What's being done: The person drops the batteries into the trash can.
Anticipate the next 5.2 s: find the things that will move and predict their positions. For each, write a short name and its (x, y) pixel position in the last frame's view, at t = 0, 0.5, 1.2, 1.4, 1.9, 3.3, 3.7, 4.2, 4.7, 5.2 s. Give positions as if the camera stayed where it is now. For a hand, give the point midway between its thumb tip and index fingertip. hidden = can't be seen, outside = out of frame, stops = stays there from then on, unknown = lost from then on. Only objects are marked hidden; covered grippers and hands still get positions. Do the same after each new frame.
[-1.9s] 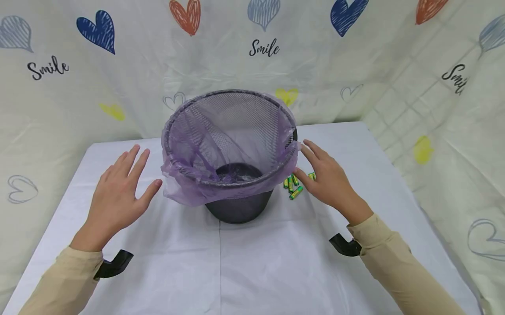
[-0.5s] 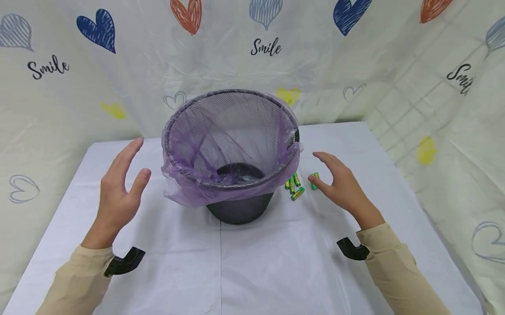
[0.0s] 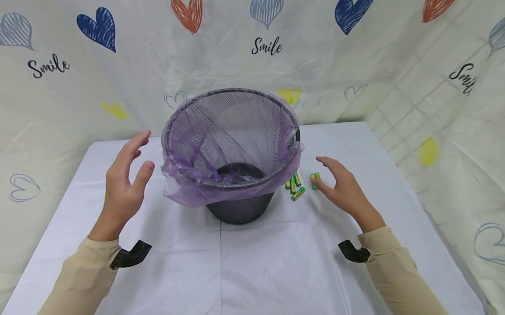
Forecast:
green and yellow battery: (318, 177) (318, 177) (318, 177) (318, 177) (318, 177) (316, 173) (315, 169) (314, 160) (313, 151) (312, 142)
left hand: (154, 146) (161, 143) (169, 145) (174, 149) (184, 157) (186, 165) stops
right hand: (322, 170) (324, 173) (330, 179) (330, 179) (328, 180) (325, 175) (325, 170) (325, 161) (324, 153) (325, 146)

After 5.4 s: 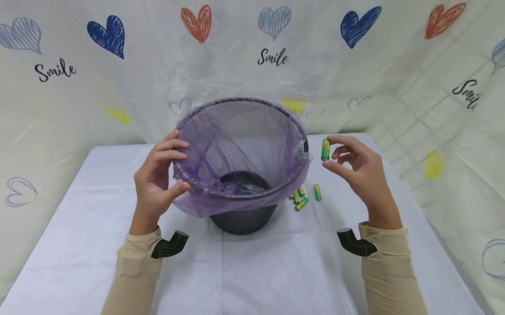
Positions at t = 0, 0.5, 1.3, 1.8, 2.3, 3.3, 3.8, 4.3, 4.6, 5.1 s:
green and yellow battery: (325, 150) (324, 145) (315, 136) (306, 135) (296, 137) hidden hidden hidden hidden hidden
right hand: (336, 153) (334, 149) (325, 140) (316, 139) (305, 140) (301, 142) (311, 139) (319, 142) (324, 145) (333, 150)

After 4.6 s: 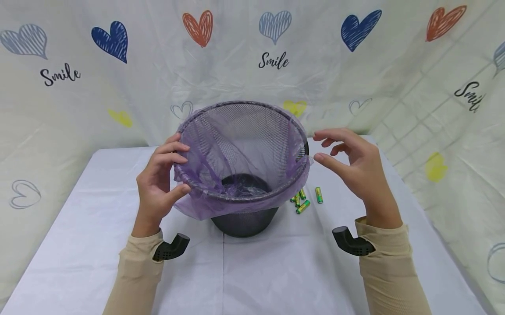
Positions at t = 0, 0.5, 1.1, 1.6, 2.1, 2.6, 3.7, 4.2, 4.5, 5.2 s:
right hand: (324, 147) (334, 152) (340, 163) (340, 170) (337, 175) (333, 179) (327, 186) (328, 189) (326, 191) (325, 194)

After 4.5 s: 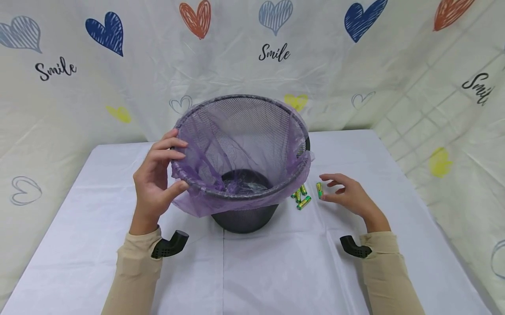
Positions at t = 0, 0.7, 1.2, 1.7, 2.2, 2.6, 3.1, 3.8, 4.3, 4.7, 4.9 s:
green and yellow battery: (320, 191) (320, 190) (319, 190) (318, 189) (317, 185) (316, 183) (316, 180) (319, 174) stops
right hand: (328, 187) (327, 190) (326, 191) (325, 189) (323, 187) (323, 184) (324, 180) (326, 175) stops

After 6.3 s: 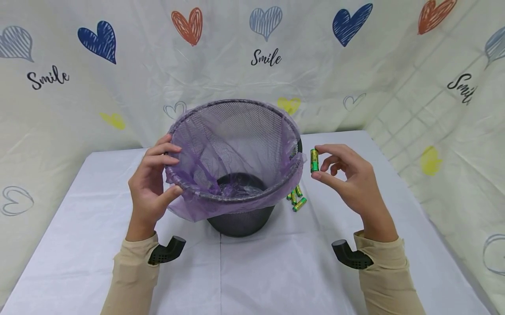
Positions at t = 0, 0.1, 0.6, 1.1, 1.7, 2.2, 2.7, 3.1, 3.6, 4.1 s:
green and yellow battery: (314, 161) (314, 160) (310, 157) (305, 149) (297, 147) (293, 150) hidden hidden hidden hidden
right hand: (323, 164) (323, 163) (320, 160) (314, 153) (305, 152) (301, 153) (302, 154) (305, 154) (312, 155) (315, 158)

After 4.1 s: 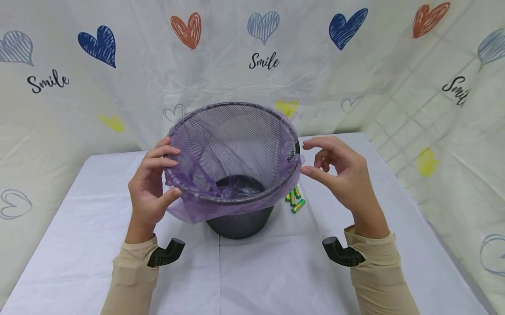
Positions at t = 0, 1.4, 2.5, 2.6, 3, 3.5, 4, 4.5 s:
right hand: (312, 160) (318, 168) (318, 173) (317, 173) (316, 173) (315, 173) (314, 174) (312, 177)

